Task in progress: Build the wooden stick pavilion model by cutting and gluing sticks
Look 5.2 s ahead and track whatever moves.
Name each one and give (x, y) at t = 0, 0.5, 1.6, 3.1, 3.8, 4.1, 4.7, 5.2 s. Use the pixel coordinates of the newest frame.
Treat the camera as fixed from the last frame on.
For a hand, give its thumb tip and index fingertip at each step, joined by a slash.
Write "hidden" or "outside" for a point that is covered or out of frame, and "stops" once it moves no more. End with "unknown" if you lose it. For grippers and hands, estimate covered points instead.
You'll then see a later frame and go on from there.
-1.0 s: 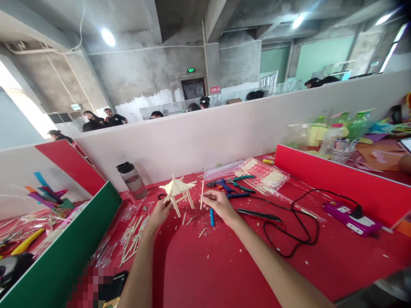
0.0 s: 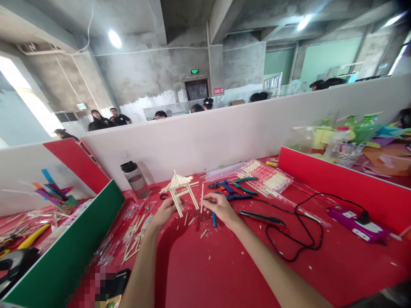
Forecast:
left hand: (183, 203)/(184, 206) (182, 200)/(182, 203) (172, 203)/(172, 202) (150, 189)/(151, 192) (165, 196)/(166, 198) (168, 194)/(168, 197) (159, 200)/(158, 204) (153, 195)/(154, 196)

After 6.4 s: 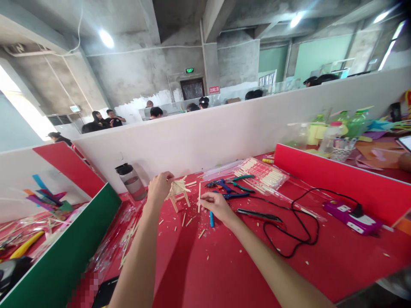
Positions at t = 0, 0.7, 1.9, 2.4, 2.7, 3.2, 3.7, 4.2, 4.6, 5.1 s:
left hand: (173, 179)/(174, 178) (189, 196)/(190, 203) (189, 192)/(188, 198) (179, 198)/(177, 204) (158, 204)/(157, 210) (130, 201)/(134, 206) (170, 182)/(172, 178) (170, 177)/(171, 178) stops

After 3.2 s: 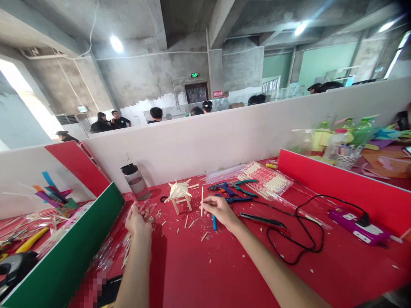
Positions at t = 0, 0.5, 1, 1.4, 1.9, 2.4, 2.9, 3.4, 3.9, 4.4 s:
left hand: (134, 200)/(138, 205) (175, 183)/(176, 179) (174, 178)/(175, 179) (174, 179)/(174, 180) (174, 179)/(175, 180) (175, 179)/(176, 180) (173, 178)/(174, 180) (173, 177)/(175, 175) (202, 217)/(203, 206) (202, 212)/(203, 214)

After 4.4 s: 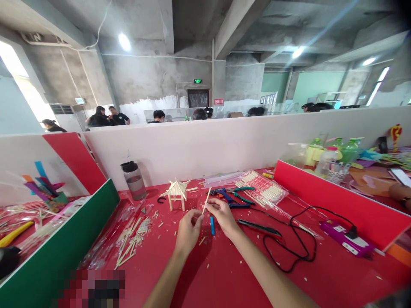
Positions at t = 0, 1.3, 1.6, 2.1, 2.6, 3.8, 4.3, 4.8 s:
long wooden stick: (206, 202) (207, 202) (208, 203) (208, 202) (209, 201) (205, 206) (208, 210) (209, 212)
left hand: (202, 215)/(203, 217) (201, 216)/(201, 218) (201, 222)/(203, 224) (203, 213)/(202, 216) (201, 218)/(200, 221) (204, 218)/(203, 218) (208, 222)/(206, 224) (209, 227)/(207, 227)
right hand: (206, 204)/(206, 204) (205, 206)/(207, 205) (206, 206)/(208, 205) (207, 203)/(208, 204) (207, 203)/(208, 204) (208, 203)/(209, 201) (213, 199)/(214, 197) (210, 200)/(211, 199)

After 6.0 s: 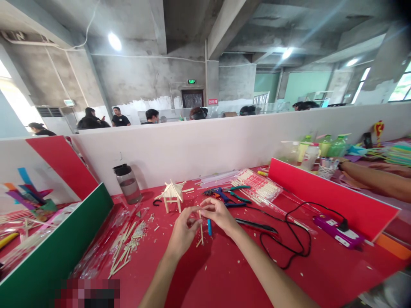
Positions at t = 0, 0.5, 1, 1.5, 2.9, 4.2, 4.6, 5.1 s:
long wooden stick: (201, 228) (205, 234) (209, 235) (201, 217) stops
left hand: (203, 220)/(202, 212) (201, 220)/(202, 216) (200, 223)/(202, 223) (196, 216)/(198, 216) (199, 218)/(198, 220) (197, 218)/(196, 222) stops
right hand: (200, 212)/(202, 207) (200, 219)/(201, 210) (200, 225)/(200, 216) (199, 218)/(198, 217) (200, 219)/(199, 220) stops

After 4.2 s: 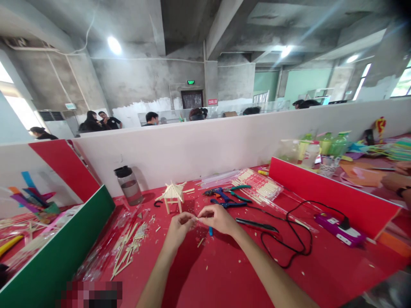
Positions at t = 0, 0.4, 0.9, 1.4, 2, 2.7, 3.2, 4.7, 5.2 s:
long wooden stick: (201, 219) (201, 221) (201, 220) (203, 208) (207, 206) (206, 208) (202, 212) (188, 202) (193, 207)
short wooden stick piece: (192, 219) (194, 220) (195, 220) (192, 215) (195, 229) (190, 231) (190, 231) (190, 231) hidden
dark blue cutting pliers: (233, 204) (233, 204) (233, 204) (233, 204) (233, 204) (233, 204) (233, 204) (205, 211) (202, 219)
left hand: (197, 218)/(197, 222) (198, 220)/(196, 224) (198, 220)/(196, 225) (196, 215)/(194, 218) (191, 230)/(195, 231) (190, 227)/(194, 225) (202, 228)/(205, 214) (192, 216)/(190, 202) (195, 224)/(196, 210)
right hand: (200, 219)/(199, 220) (199, 221)/(199, 223) (201, 219)/(200, 221) (201, 209)/(201, 206) (205, 205)/(205, 200) (205, 207)/(205, 201) (199, 216)/(200, 206) (212, 215)/(205, 207) (211, 221)/(203, 218)

